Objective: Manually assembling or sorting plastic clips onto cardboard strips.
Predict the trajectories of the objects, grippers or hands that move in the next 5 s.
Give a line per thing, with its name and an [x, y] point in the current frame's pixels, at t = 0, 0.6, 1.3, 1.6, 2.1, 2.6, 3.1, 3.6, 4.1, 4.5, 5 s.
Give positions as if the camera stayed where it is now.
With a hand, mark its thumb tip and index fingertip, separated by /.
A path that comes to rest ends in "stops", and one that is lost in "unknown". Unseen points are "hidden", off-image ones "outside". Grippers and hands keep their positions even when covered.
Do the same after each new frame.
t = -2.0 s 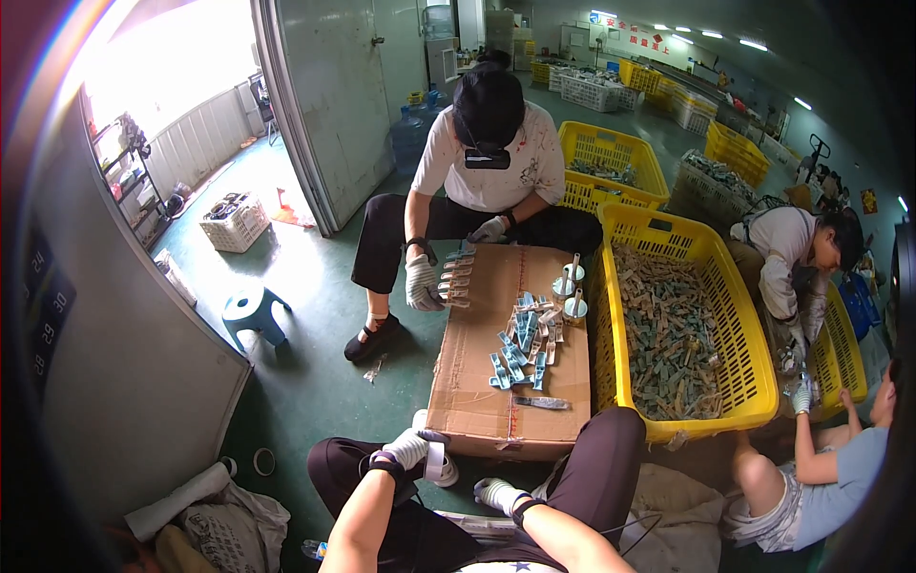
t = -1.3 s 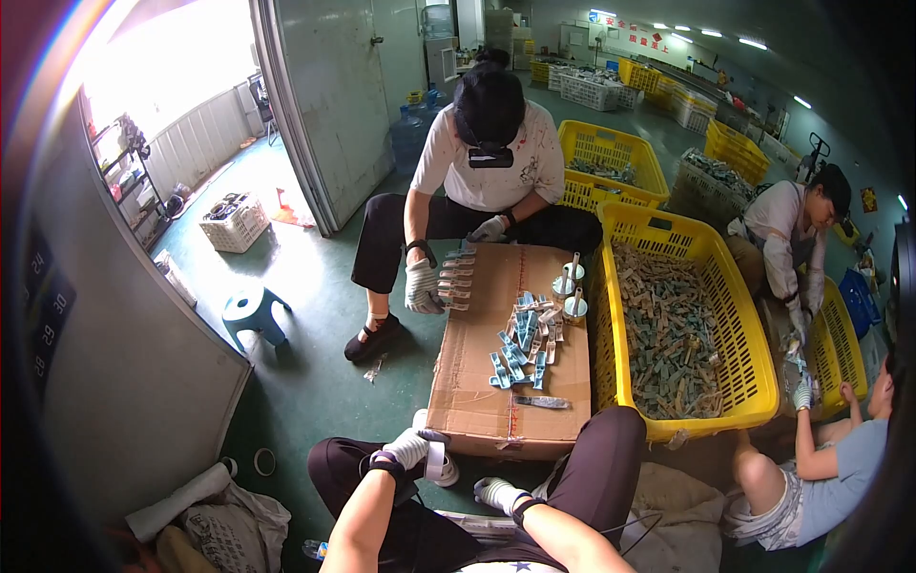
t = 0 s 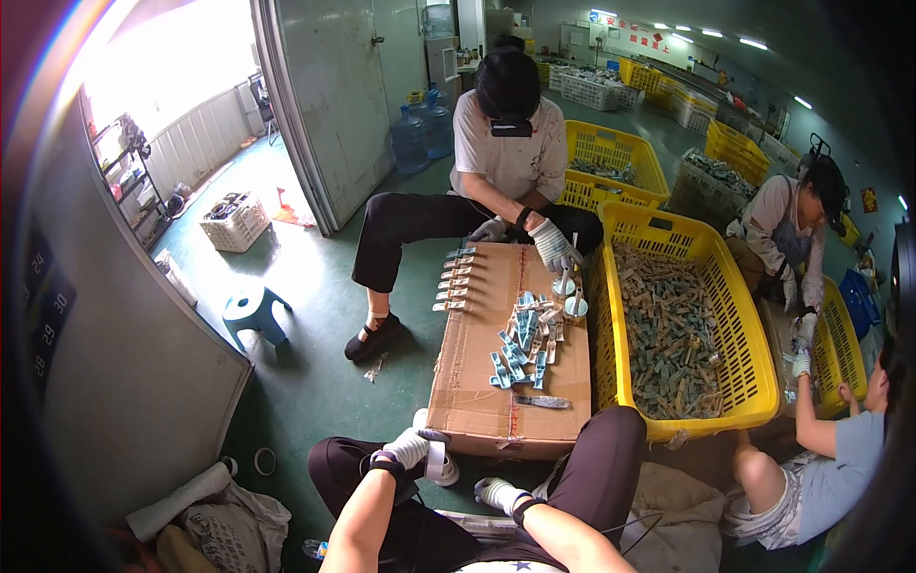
right hand: [475, 491]/[476, 496] [475, 492]/[475, 496] [475, 493]/[475, 496] [474, 493]/[475, 496] [475, 493]/[476, 496] [476, 493]/[476, 496] [475, 492]/[475, 496] [474, 494]/[474, 495] [475, 494]/[476, 495] [478, 495]/[479, 497] [492, 435]/[491, 425]

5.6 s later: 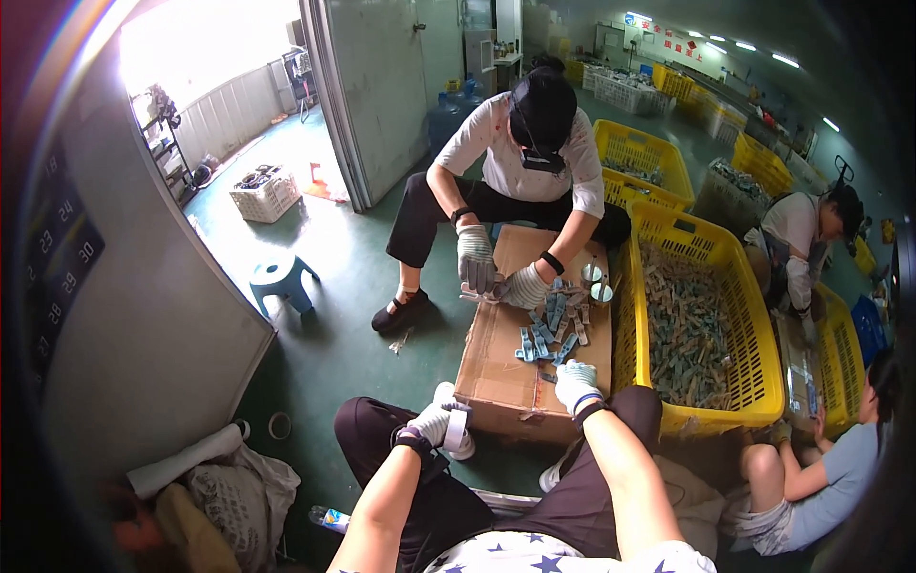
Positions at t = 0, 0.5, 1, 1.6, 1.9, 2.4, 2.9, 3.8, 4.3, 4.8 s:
small knife with taped handle: [561, 380] [549, 388] [536, 396] [536, 395] [536, 395] [537, 397] [527, 396] [504, 400] [470, 397] [475, 398]
left hand: [453, 402]/[449, 405] [455, 405]/[450, 408] [457, 412]/[462, 410] [464, 412]/[470, 409] [461, 412]/[466, 410] [459, 410]/[465, 409] [453, 410]/[457, 406] [466, 411]/[465, 407] [464, 416]/[464, 413] [444, 402]/[453, 411]
right hand: [566, 382]/[566, 377] [562, 390]/[562, 387] [536, 402]/[536, 395] unknown

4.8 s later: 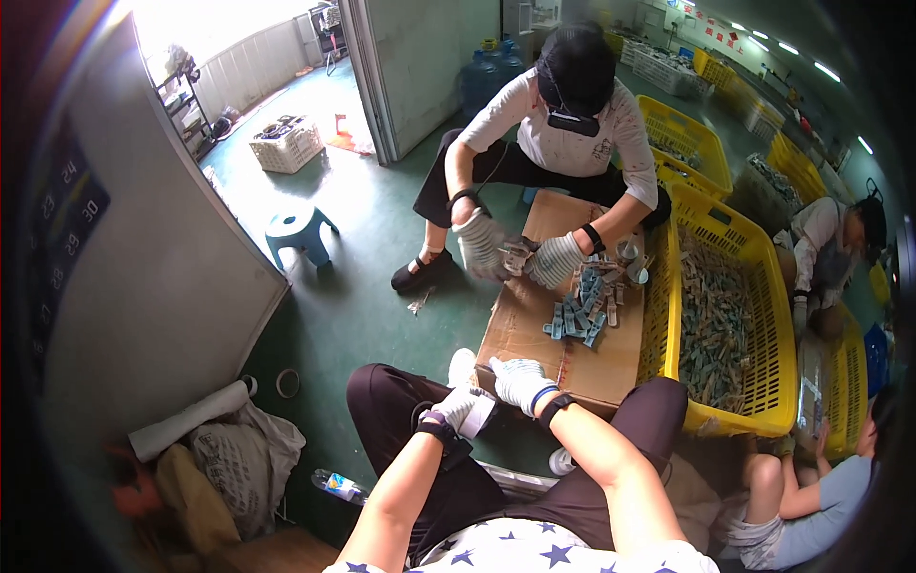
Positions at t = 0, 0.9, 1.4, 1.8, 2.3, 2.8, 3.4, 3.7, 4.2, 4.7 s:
roll of tape: [477, 414] [522, 373] [531, 330] [540, 345] [558, 347] [556, 349] [482, 388] [486, 381] [471, 393] [475, 395]
small knife with taped handle: [497, 371] [593, 360] stops
left hand: [462, 372]/[470, 382] [516, 350]/[525, 342] [541, 304]/[530, 276] [532, 240]/[514, 220] [543, 209]/[529, 206] [550, 215]/[541, 217] [512, 258]/[502, 267] [473, 318]/[473, 317] [474, 340]/[471, 327] [475, 327]/[474, 318]
right hand: [500, 373]/[500, 367] [526, 372]/[512, 363] [526, 346]/[517, 338] [539, 378]/[522, 360] [563, 374]/[550, 374] [554, 391]/[553, 363] [480, 398]/[462, 398] [468, 402]/[465, 397] [461, 400]/[460, 393] [464, 405]/[461, 403]

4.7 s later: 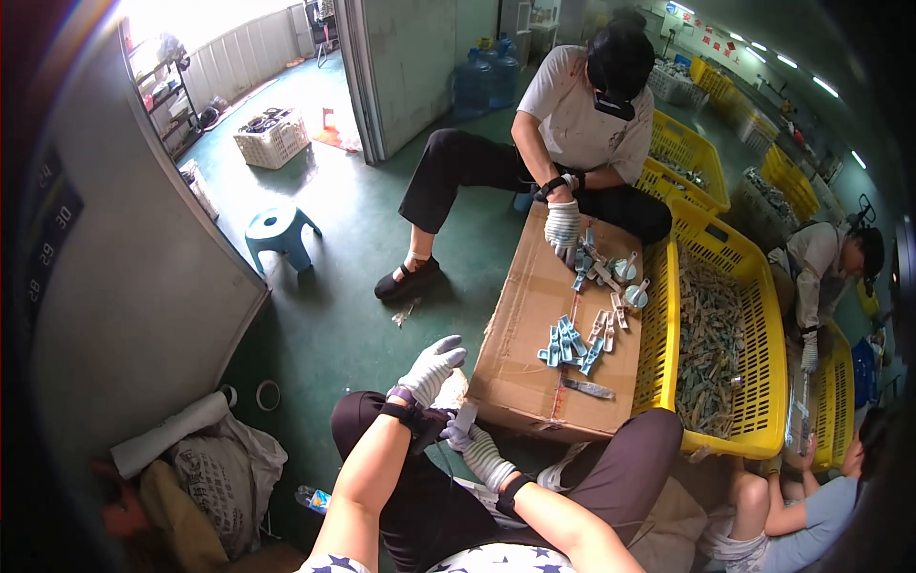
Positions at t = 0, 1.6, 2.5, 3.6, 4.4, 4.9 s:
left hand: [465, 353]/[464, 342] [482, 368]/[478, 354] [483, 366]/[483, 360] stops

